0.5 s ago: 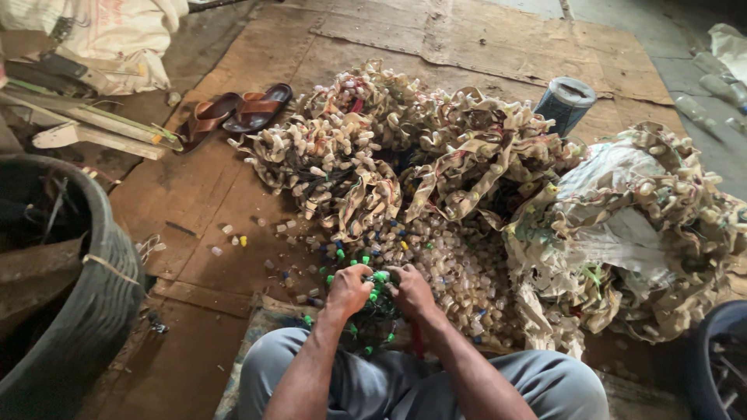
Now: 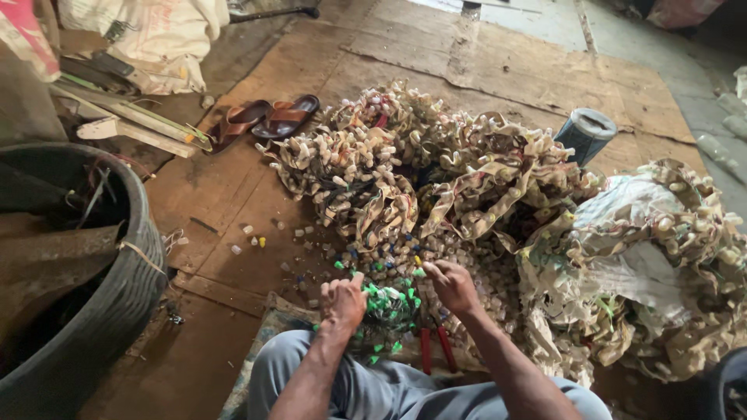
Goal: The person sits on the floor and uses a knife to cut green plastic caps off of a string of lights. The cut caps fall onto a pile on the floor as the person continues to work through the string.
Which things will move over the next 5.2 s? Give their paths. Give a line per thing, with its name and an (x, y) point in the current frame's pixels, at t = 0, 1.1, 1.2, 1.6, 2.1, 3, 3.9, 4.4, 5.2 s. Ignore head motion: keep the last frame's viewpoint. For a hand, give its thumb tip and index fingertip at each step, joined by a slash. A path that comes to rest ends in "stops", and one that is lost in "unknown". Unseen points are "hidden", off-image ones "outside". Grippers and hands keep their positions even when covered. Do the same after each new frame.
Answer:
red-handled cutting pliers: (434, 341) (434, 341) (434, 341) (434, 341) (434, 341) (437, 340) (414, 302) (412, 300) (435, 303)
left hand: (367, 293)/(360, 282) (403, 282)/(401, 280) (404, 282)/(402, 279) (403, 280)/(401, 278) (401, 280)/(398, 276) (396, 272)/(394, 269) (385, 262)/(384, 258) (388, 266)/(387, 259) (385, 259)/(378, 254)
right hand: (429, 263)/(429, 276) (418, 287)/(414, 272) (415, 279)/(410, 276) (427, 274)/(423, 267) (424, 270)/(418, 274) (441, 334)/(449, 343) (422, 329)/(422, 326) (408, 320)/(419, 319) (431, 311)/(436, 313)

